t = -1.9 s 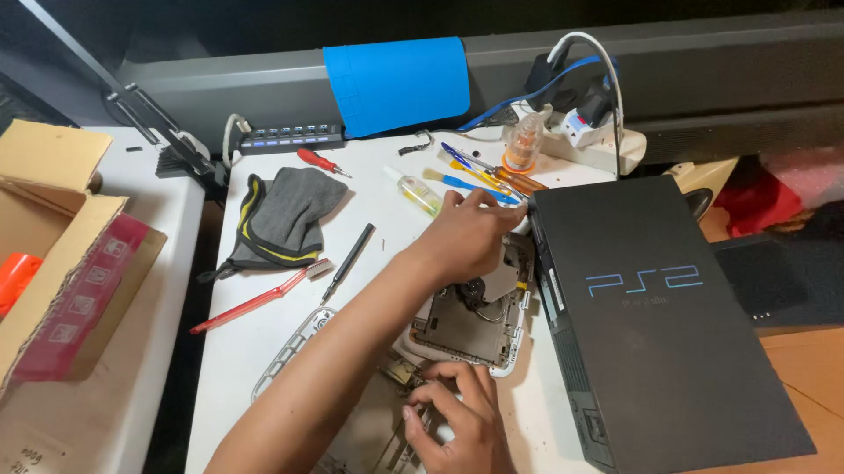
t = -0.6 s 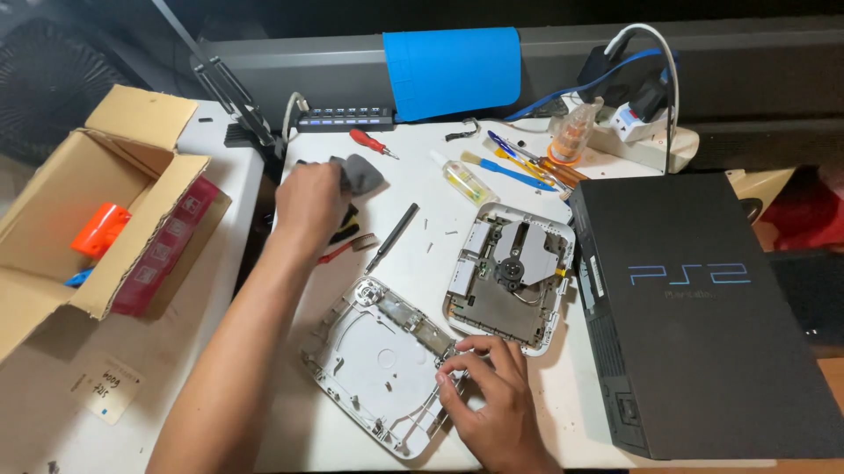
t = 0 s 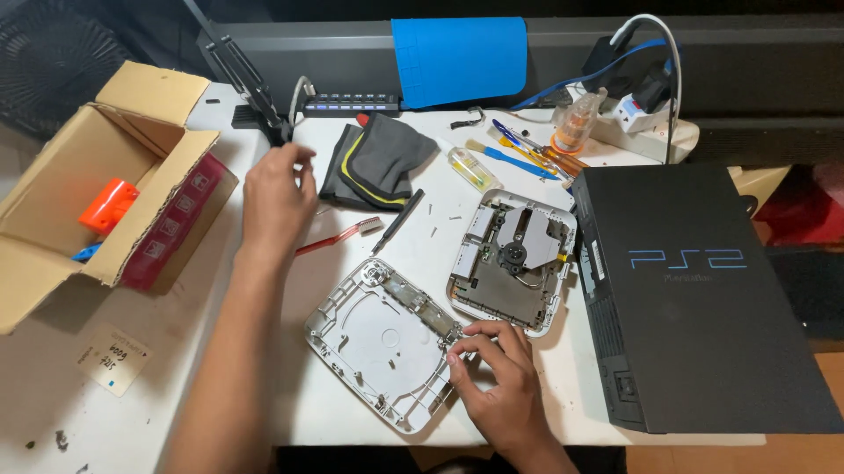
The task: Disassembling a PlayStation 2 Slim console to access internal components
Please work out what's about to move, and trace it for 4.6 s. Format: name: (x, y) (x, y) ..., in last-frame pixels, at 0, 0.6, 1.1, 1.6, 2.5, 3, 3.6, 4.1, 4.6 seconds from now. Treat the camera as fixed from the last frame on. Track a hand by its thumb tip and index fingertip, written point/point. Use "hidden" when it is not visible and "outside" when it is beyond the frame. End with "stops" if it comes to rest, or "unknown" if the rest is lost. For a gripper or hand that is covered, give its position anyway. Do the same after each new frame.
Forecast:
white console top cover: (388, 342) (388, 343) (391, 343) (387, 353) (383, 369) (380, 368) (383, 379) stops
small thin black screwdriver: hidden (334, 223) (363, 244) (365, 232) (380, 244) (394, 266) (392, 276) (384, 260) (381, 256)
left hand: (303, 168)/(313, 157) (328, 226)/(336, 223) (351, 245)/(359, 238) (383, 239)/(380, 224) (395, 245)/(397, 267) (401, 261)/(404, 254) (405, 287)/(420, 275) (398, 263)/(409, 246) (393, 257)/(404, 244)
right hand: (454, 359)/(453, 356) (454, 358)/(457, 347) (450, 362)/(462, 323) (444, 368)/(456, 320) (446, 363)/(460, 326) (452, 358)/(432, 324) (445, 355)/(438, 344) (440, 361)/(445, 327) (452, 367)/(443, 352)

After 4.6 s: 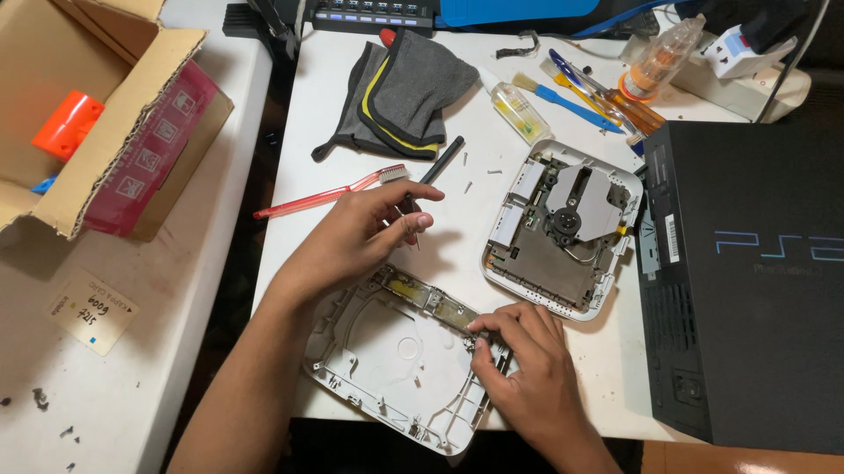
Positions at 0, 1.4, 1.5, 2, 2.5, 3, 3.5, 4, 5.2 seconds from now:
white console top cover: (406, 358) (405, 353) (406, 353) (411, 359) (413, 369) (422, 372) stops
small thin black screwdriver: (410, 216) (420, 221) (420, 220) (458, 244) (481, 267) (489, 287) (499, 297) (500, 311) (487, 297)
left hand: (425, 218)/(439, 203) (432, 229)/(437, 214) (430, 225)/(441, 209) (470, 249)/(468, 241) (488, 275)/(491, 269) (489, 294)/(490, 291) (489, 294)/(490, 292) (484, 309)/(501, 310) (487, 305)/(495, 300)
right hand: (482, 347)/(473, 330) (478, 341)/(496, 327) (479, 341)/(497, 327) (479, 339)/(518, 322) (481, 331)/(499, 333) (486, 329)/(508, 336) (489, 328)/(510, 337) (496, 325)/(502, 337) (487, 304)/(503, 305)

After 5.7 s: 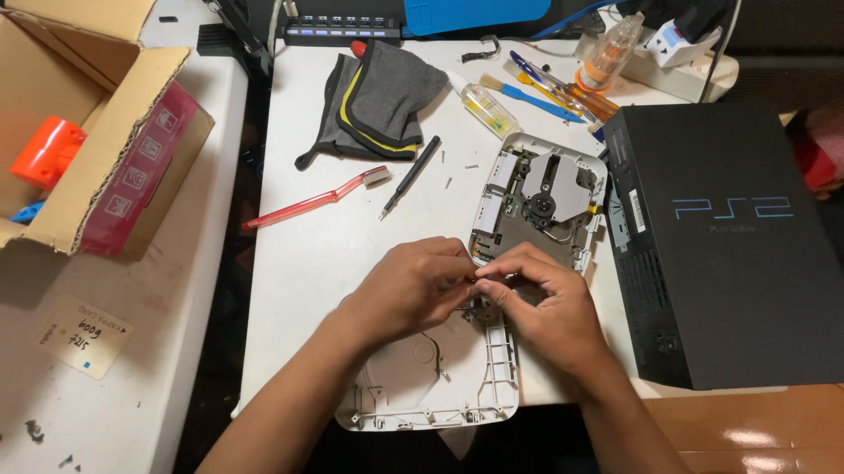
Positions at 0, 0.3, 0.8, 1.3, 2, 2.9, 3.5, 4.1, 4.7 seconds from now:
small thin black screwdriver: (475, 280) (474, 273) (481, 275) (486, 273) (480, 276) (478, 275) (436, 244) (406, 250) (398, 251)
left hand: (473, 288)/(470, 290) (485, 284)/(474, 278) (480, 288)/(486, 285) (480, 283)/(485, 281) (469, 287)/(473, 279) (464, 286)/(469, 270) (420, 252)/(428, 244) (383, 251)/(391, 237) (381, 218)/(381, 211)
right hand: (479, 282)/(480, 275) (482, 274)/(480, 259) (484, 280)/(481, 267) (490, 279)/(487, 261) (481, 288)/(480, 271) (495, 277)/(492, 257) (498, 307)/(473, 297) (501, 313)/(476, 304) (479, 305)/(479, 300)

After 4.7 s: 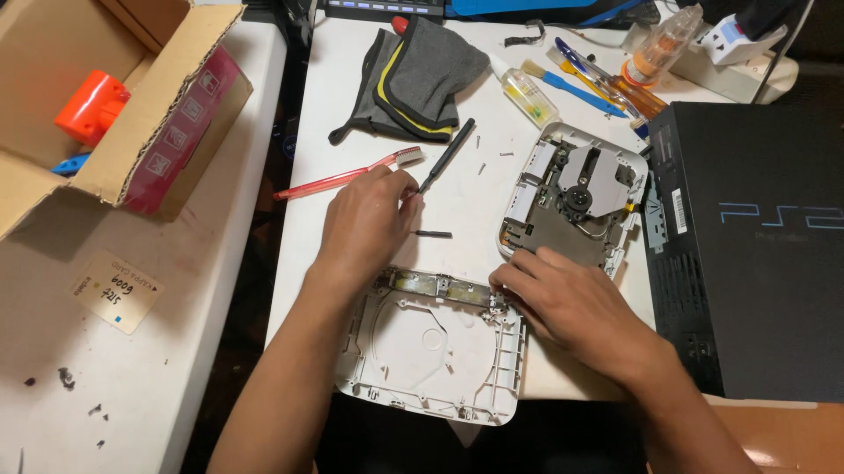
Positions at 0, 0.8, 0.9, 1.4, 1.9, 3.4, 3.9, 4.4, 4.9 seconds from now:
console base with disc drive: (574, 204) (574, 204) (574, 204) (583, 203) (584, 207) (605, 221) (557, 239) stops
long black precision screwdriver: (446, 155) (449, 164) (443, 145) (421, 125) (409, 105) (415, 131) (450, 189) (448, 182) (457, 181)
left hand: (410, 200)/(410, 193) (415, 187)/(418, 180) (405, 175)/(410, 168) (387, 160)/(389, 153) (394, 156)/(391, 144) (412, 178)/(410, 141) (414, 201)/(431, 184) (404, 203)/(424, 179) (398, 208)/(418, 191)
right hand: (504, 295)/(503, 290) (490, 220)/(497, 216) (486, 205)/(494, 203) (489, 168)/(483, 160) (509, 159)/(503, 154) (521, 181)/(518, 170) (522, 168)/(518, 162) (520, 167)/(518, 161) (511, 190)/(530, 173)

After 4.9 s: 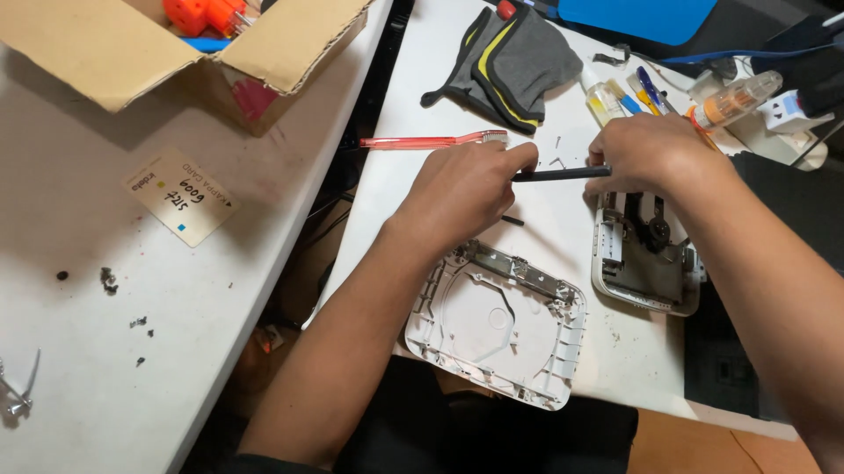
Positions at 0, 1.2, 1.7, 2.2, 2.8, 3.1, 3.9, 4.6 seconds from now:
white console top cover: (497, 324) (497, 324) (497, 324) (497, 324) (528, 330) (531, 331) (533, 336) (526, 336)
long black precision screwdriver: (554, 174) (533, 169) (466, 177) (409, 174) (447, 234) (450, 248) (427, 267) (421, 247)
left hand: (494, 186)/(517, 174) (491, 192)/(504, 168) (454, 205)/(457, 182) (420, 218)/(418, 187) (484, 267)/(467, 245) (488, 279)/(473, 253) (475, 281)/(457, 261) (467, 263)/(447, 244)
right hand: (588, 196)/(606, 184) (541, 171)/(561, 166) (529, 202)/(533, 197) (493, 295)/(483, 270) (550, 324)/(553, 274) (541, 298)/(545, 283) (553, 298)/(558, 294) (535, 309)/(531, 295)

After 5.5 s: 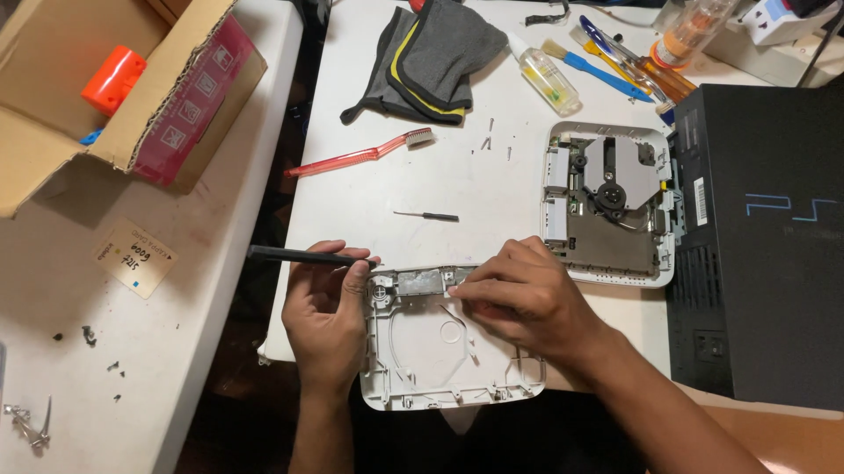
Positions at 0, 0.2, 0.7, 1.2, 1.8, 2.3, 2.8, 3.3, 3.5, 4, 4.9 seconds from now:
white console top cover: (450, 337) (448, 342) (447, 344) (429, 298) (455, 323) (434, 289) (443, 268) (443, 265) (444, 265) (444, 267) (421, 304)
long black precision screwdriver: (311, 257) (315, 259) (297, 278) (269, 279) (330, 342) (378, 344) (379, 301) (378, 303) (378, 306) (382, 311) (407, 325)
left hand: (363, 265)/(346, 246) (367, 269)/(349, 252) (352, 272)/(335, 263) (319, 264)/(301, 263) (371, 342)/(359, 331) (423, 354)/(406, 335) (406, 315)/(397, 293) (409, 315)/(398, 295) (410, 318)/(398, 298) (410, 322)/(400, 304) (435, 312)/(433, 308)
right hand: (461, 303)/(453, 292) (457, 309)/(451, 296) (454, 322)/(448, 306) (459, 350)/(437, 322) (469, 343)/(484, 334) (455, 308)/(450, 296) (465, 349)/(455, 302) (468, 339)/(454, 300) (467, 338)/(453, 301) (467, 338)/(453, 301) (399, 332)/(403, 320)

